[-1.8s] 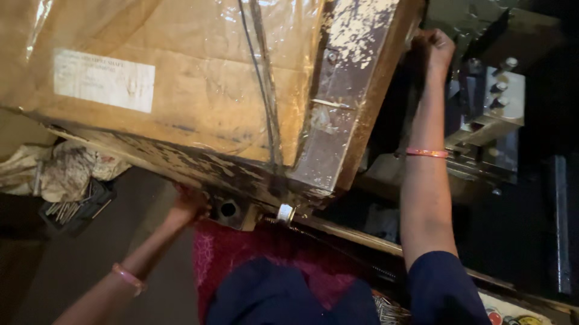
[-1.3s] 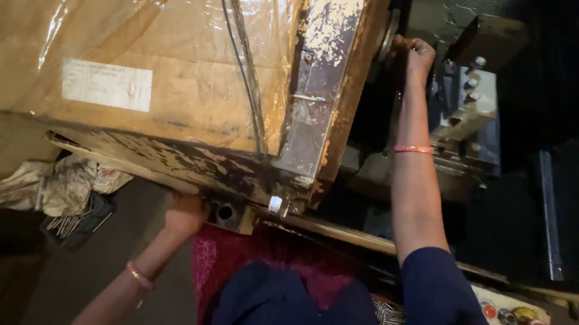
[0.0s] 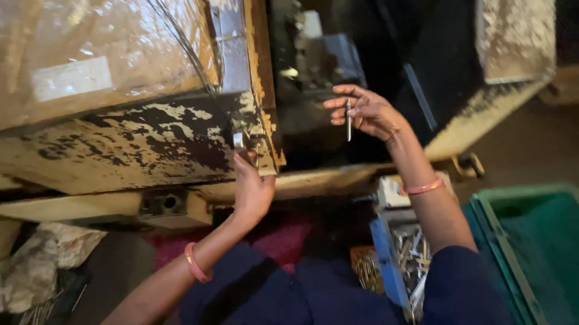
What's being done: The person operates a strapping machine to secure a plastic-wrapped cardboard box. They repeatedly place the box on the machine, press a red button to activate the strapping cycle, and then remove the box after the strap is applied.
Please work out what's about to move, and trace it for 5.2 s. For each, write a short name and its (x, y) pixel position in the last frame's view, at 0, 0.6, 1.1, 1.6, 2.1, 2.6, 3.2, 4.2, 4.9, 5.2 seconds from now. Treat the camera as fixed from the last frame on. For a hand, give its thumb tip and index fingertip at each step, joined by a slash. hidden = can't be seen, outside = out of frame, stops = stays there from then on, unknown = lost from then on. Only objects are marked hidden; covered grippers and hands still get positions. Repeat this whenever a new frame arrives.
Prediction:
sliding machine door covered with plastic-wrapped cardboard: (86, 90) (261, 107) (271, 116) (229, 32) stops
steel pin: hidden hidden hidden hidden (446, 114) (375, 14) stops
left hand: (270, 174)/(243, 152) (368, 186)/(343, 142) (412, 178)/(400, 130) (336, 179)/(337, 144) (236, 111)/(214, 73) (226, 71)/(185, 29) (224, 72)/(183, 31) stops
right hand: (349, 112)/(335, 89) (530, 216)/(522, 210) (431, 245)/(439, 249) (413, 209)/(410, 197) (436, 112)/(432, 101) (381, 15)/outside (377, 14)/outside (373, 14)/outside (375, 15)/outside (375, 12)/outside

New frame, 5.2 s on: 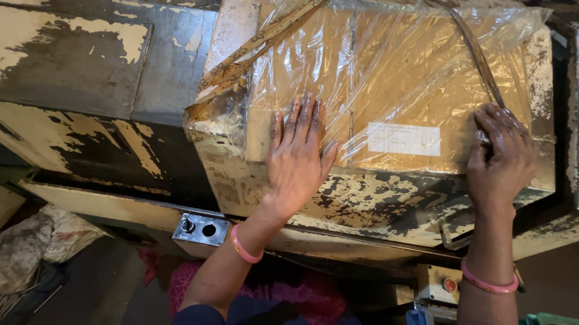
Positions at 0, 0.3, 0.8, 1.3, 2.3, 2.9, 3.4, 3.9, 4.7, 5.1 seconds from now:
steel pin: (482, 137) (481, 137) (482, 139) (482, 139) (476, 141) (476, 141) (476, 141) (475, 142) (482, 148) (571, 267)
left hand: (337, 142)/(316, 103) (336, 142)/(315, 103) (336, 144)/(315, 102) (337, 145)/(314, 103) (334, 145)/(313, 104) (334, 145)/(312, 103) (333, 144)/(312, 103) (333, 145)/(312, 102) (402, 209)/(390, 166) (488, 249)/(478, 230)
right hand: (485, 136)/(479, 118) (482, 136)/(478, 117) (483, 136)/(478, 118) (478, 135)/(479, 117) (466, 134)/(475, 110) (466, 132)/(477, 108) (470, 138)/(476, 117) (468, 137)/(477, 116) (480, 153)/(486, 130) outside

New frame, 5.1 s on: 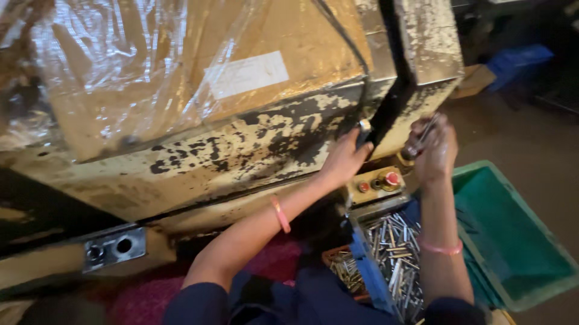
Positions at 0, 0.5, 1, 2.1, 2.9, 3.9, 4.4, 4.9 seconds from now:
sliding machine door covered with plastic-wrapped cardboard: (213, 86) (193, 91) outside outside outside outside stops
steel pin: (427, 132) (421, 159) (344, 159) (208, 33) (219, 52) hidden hidden hidden
left hand: (371, 143)/(362, 131) (361, 111)/(367, 131) (200, 156)/(215, 168) (151, 202)/(173, 210) (150, 213)/(169, 212) (109, 262)/(102, 261) (119, 274)/(115, 278) (121, 253)/(113, 266)
right hand: (447, 115)/(431, 119) (419, 155)/(418, 144) (341, 158)/(341, 158) (203, 19)/(208, 13) (212, 17)/(207, 29) unknown

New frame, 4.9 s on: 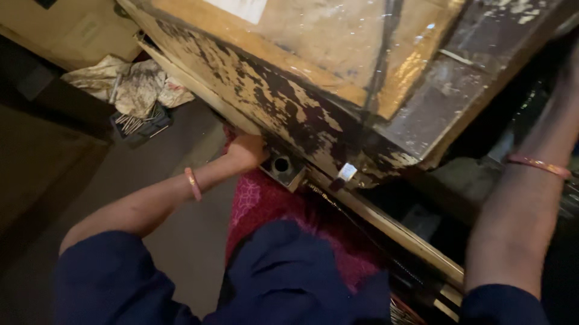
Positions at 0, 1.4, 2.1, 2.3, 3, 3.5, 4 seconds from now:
sliding machine door covered with plastic-wrapped cardboard: (294, 45) (284, 3) (491, 236) (519, 268) (567, 314) stops
steel pin: hidden hidden hidden hidden outside (410, 262) (379, 208)
left hand: (268, 152)/(256, 153) (377, 214)/(370, 170) outside/(528, 303) outside outside (414, 276)/(418, 284) (394, 214)/(411, 201)

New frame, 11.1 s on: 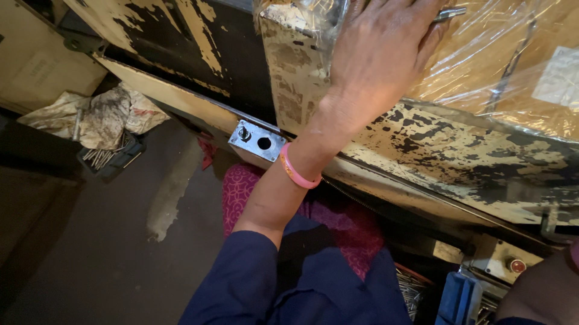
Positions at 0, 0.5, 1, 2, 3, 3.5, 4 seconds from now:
sliding machine door covered with plastic-wrapped cardboard: (479, 77) (479, 77) (479, 77) (479, 77) (354, 40) outside outside
steel pin: (449, 14) (446, 15) (430, 20) outside outside (493, 94) hidden
left hand: (444, 23)/outside (446, 22)/outside (432, 29)/outside outside (476, 159)/(470, 176) (324, 112)/(324, 137) (320, 135)/(325, 153)

